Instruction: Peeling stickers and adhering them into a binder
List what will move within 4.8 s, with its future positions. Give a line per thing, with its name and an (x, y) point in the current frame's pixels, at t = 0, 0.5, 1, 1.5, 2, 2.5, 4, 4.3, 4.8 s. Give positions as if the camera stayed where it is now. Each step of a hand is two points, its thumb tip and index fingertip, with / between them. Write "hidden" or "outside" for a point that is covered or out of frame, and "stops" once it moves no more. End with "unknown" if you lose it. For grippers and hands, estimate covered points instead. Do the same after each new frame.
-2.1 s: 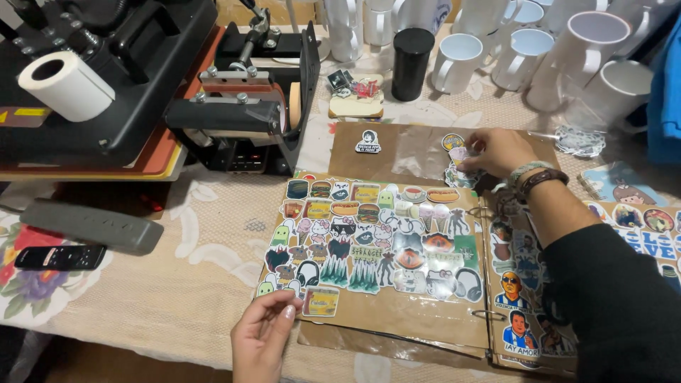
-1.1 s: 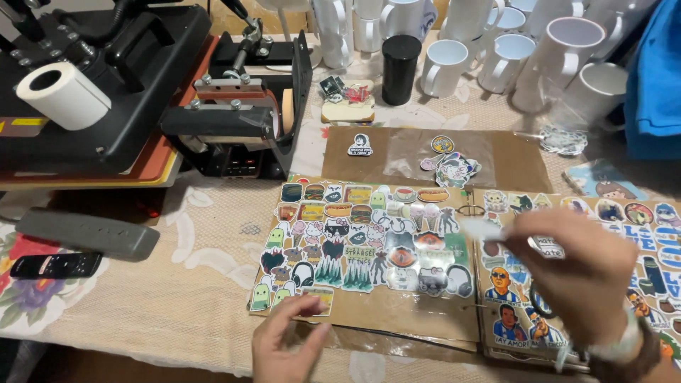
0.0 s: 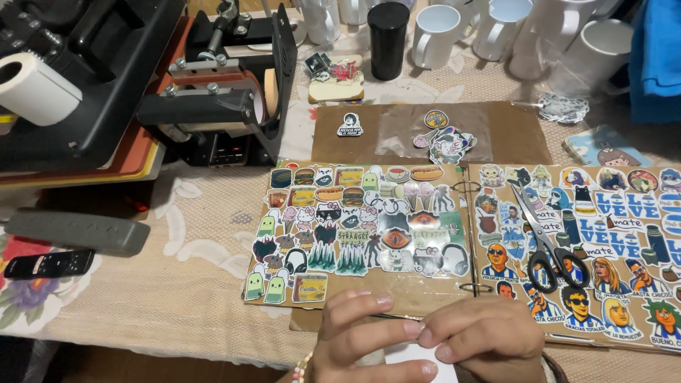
yellow rectangular sticker: (417, 364) (418, 366) (379, 301) (353, 338) (344, 323) (344, 315) hidden hidden (345, 290)
left hand: (413, 369)/(433, 367) (400, 372)/(416, 361) (367, 307)/(363, 308) (351, 336)/(344, 338) (336, 331)/(330, 331) (327, 318)/(326, 314) (368, 355)/(348, 287) (373, 363)/(351, 290) (255, 226)/(257, 215)
right hand: (443, 357)/(443, 358) (446, 367)/(440, 360) (398, 330)/(411, 280) (361, 341)/(363, 330) (358, 338)/(363, 311) (345, 331)/(349, 295) (344, 305)/(342, 270) (351, 320)/(349, 279) (413, 290)/(413, 272)

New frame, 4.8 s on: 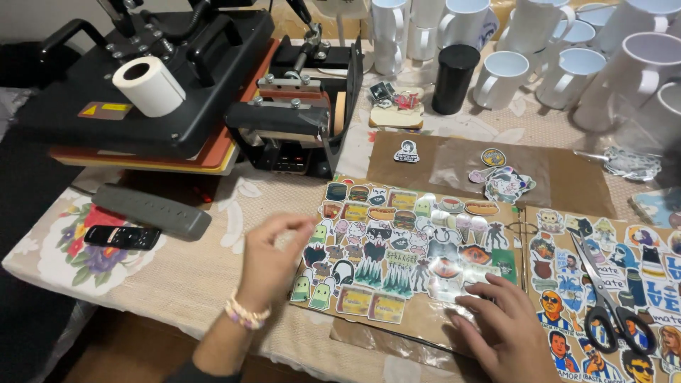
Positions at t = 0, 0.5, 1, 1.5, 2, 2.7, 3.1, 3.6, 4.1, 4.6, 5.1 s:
small piece of clear tape: hidden (316, 124) (319, 126) (313, 127) (324, 123) (473, 253) (474, 256) (480, 262) (476, 265) stops
left hand: (316, 233)/(319, 223) (305, 113)/(310, 134) (312, 114)/(312, 132) (308, 117)/(307, 122) (323, 116)/(317, 121) (465, 250)/(470, 245) (458, 251)/(460, 231) (467, 259)/(480, 250) (466, 263)/(474, 263) (467, 260)/(472, 262) (463, 260)/(462, 234)
right hand: (458, 323)/(459, 304) (466, 324)/(464, 315) (466, 324)/(465, 317) (467, 324)/(465, 316) (471, 323)/(469, 317) (490, 254)/(490, 253) (491, 255)/(489, 251) (486, 264)/(487, 268) (483, 270)/(476, 266) (486, 267)/(482, 261) (480, 267)/(484, 257)

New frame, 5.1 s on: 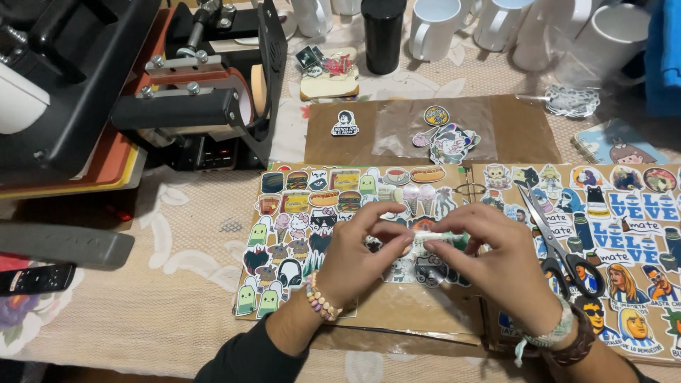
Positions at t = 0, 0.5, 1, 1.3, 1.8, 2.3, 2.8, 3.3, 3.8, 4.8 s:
small piece of clear tape: (419, 242) (420, 238) (419, 238) (419, 237) (417, 230) (433, 229) (417, 238) stops
left hand: (411, 240)/(406, 211) (413, 238)/(415, 228) (408, 237)/(411, 228) (408, 237)/(411, 222) (402, 233)/(408, 223) (399, 228)/(405, 209) (412, 242)/(415, 231) (414, 242)/(410, 239) (410, 242)/(407, 239) (404, 231)/(403, 225)
right hand: (429, 246)/(432, 233) (429, 244)/(430, 236) (429, 244)/(428, 240) (433, 237)/(425, 232) (445, 242)/(425, 230) (450, 235)/(442, 226) (431, 250)/(424, 236) (430, 252)/(423, 242) (434, 256)/(420, 242) (431, 233)/(424, 231)

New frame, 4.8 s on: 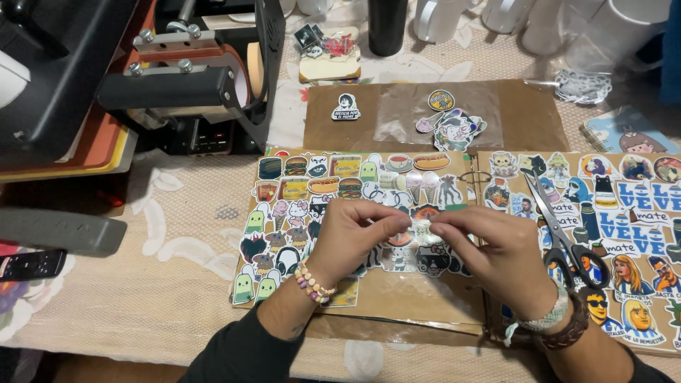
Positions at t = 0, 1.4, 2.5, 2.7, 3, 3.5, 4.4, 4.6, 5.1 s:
black-handled scissors: (561, 240) hidden (562, 240) (590, 237) (487, 317) (447, 297) (452, 276) (456, 273) (575, 215)
left hand: (407, 219)/(406, 214) (409, 224)/(410, 215) (408, 225)/(411, 218) (409, 225)/(410, 218) (409, 226)/(410, 218) (407, 225)/(409, 216) (430, 260)/(426, 223) (433, 261)/(431, 219) (406, 235)/(406, 188)
right hand: (435, 221)/(428, 220) (510, 234)/(521, 195) (569, 274)/(583, 224) (581, 271)/(596, 231) (459, 341)/(472, 300) (418, 325)/(430, 301) (439, 299)/(459, 277) (443, 297)/(463, 275) (557, 249)/(584, 210)

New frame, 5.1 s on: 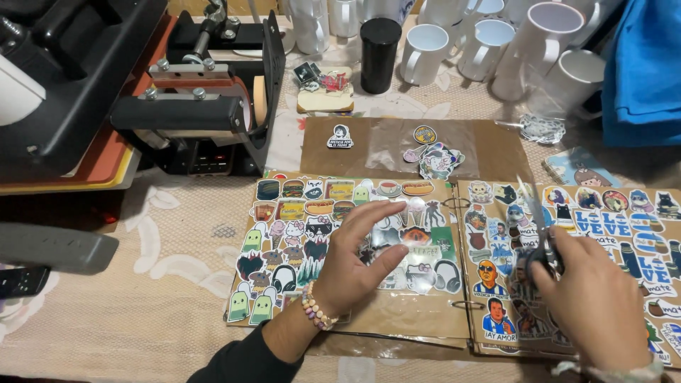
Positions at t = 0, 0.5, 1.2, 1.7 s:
left hand: (403, 249)/(402, 208) (394, 233)/(386, 225) (391, 234)/(385, 213) (390, 232)/(385, 212)
right hand: (529, 266)/(549, 232) (447, 176)/(445, 164) (437, 165)/(450, 158) (438, 161)/(447, 152)

